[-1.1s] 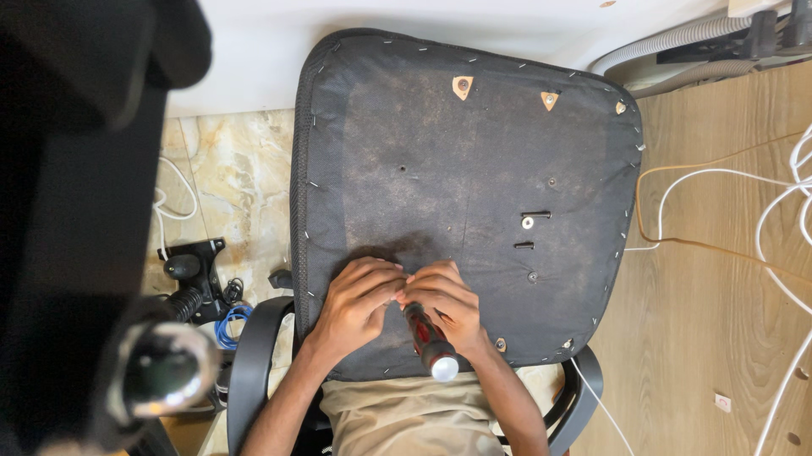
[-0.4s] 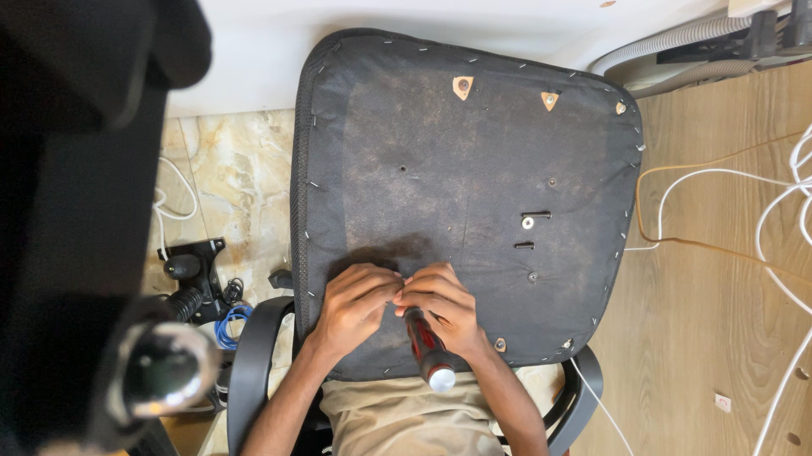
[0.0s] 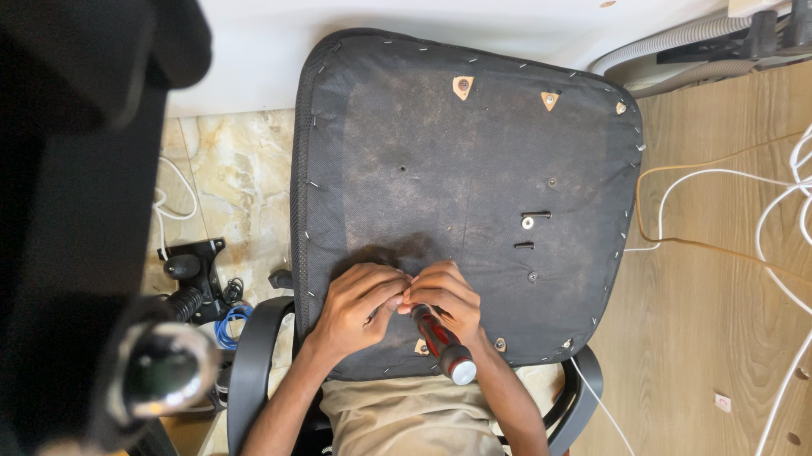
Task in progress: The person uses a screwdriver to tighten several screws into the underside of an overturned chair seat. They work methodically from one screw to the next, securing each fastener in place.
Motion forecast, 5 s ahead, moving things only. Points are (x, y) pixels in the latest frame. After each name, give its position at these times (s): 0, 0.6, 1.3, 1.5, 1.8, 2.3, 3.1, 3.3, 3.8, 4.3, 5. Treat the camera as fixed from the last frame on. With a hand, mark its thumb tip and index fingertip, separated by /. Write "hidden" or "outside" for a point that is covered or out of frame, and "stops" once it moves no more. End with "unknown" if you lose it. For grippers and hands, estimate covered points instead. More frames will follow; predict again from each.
red and black screwdriver: (438, 337) (433, 343) (436, 336) (436, 332) (426, 331) (426, 339) (425, 334) (421, 338) (429, 328) (430, 326) (425, 333)
left hand: (398, 295)/(404, 286) (389, 286)/(397, 278) (400, 289)/(397, 278) (396, 288)/(395, 283) (385, 286)/(394, 278) (401, 294)/(398, 283) (393, 296)/(399, 278) (402, 294)/(398, 283) (383, 290)/(401, 281) stops
right hand: (398, 308)/(408, 299) (391, 312)/(398, 298) (399, 302)/(410, 293) (394, 308)/(410, 294) (398, 301)/(400, 291) (400, 298)/(413, 295) (409, 293)/(406, 292) (398, 301)/(408, 294) stops

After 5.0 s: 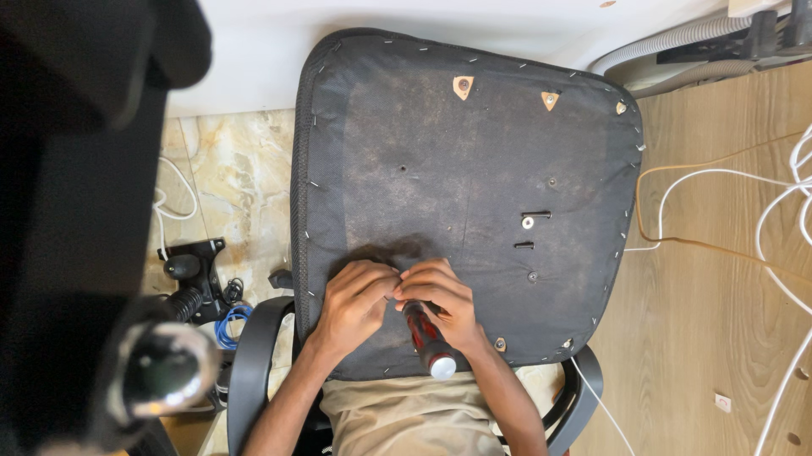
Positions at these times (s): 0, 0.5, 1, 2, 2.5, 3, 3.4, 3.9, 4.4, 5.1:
red and black screwdriver: (425, 333) (439, 327) (428, 324) (429, 325) (418, 328) (433, 318) (426, 327) (426, 338) (439, 320) (419, 324)
left hand: (385, 286)/(396, 283) (400, 295)/(401, 284) (383, 290)/(402, 280) (387, 287)/(400, 280) (385, 287)/(394, 282) (400, 289)/(396, 280) (386, 285)/(394, 278) (382, 289)/(398, 280) (388, 286)/(398, 279) (384, 282)/(392, 275)
right hand: (399, 304)/(402, 294) (398, 298)/(413, 291) (406, 300)/(403, 289) (410, 300)/(406, 290) (400, 304)/(403, 293) (409, 295)/(406, 288) (411, 289)/(407, 290) (396, 301)/(406, 296) (399, 288)/(408, 290) (401, 291)/(397, 288)

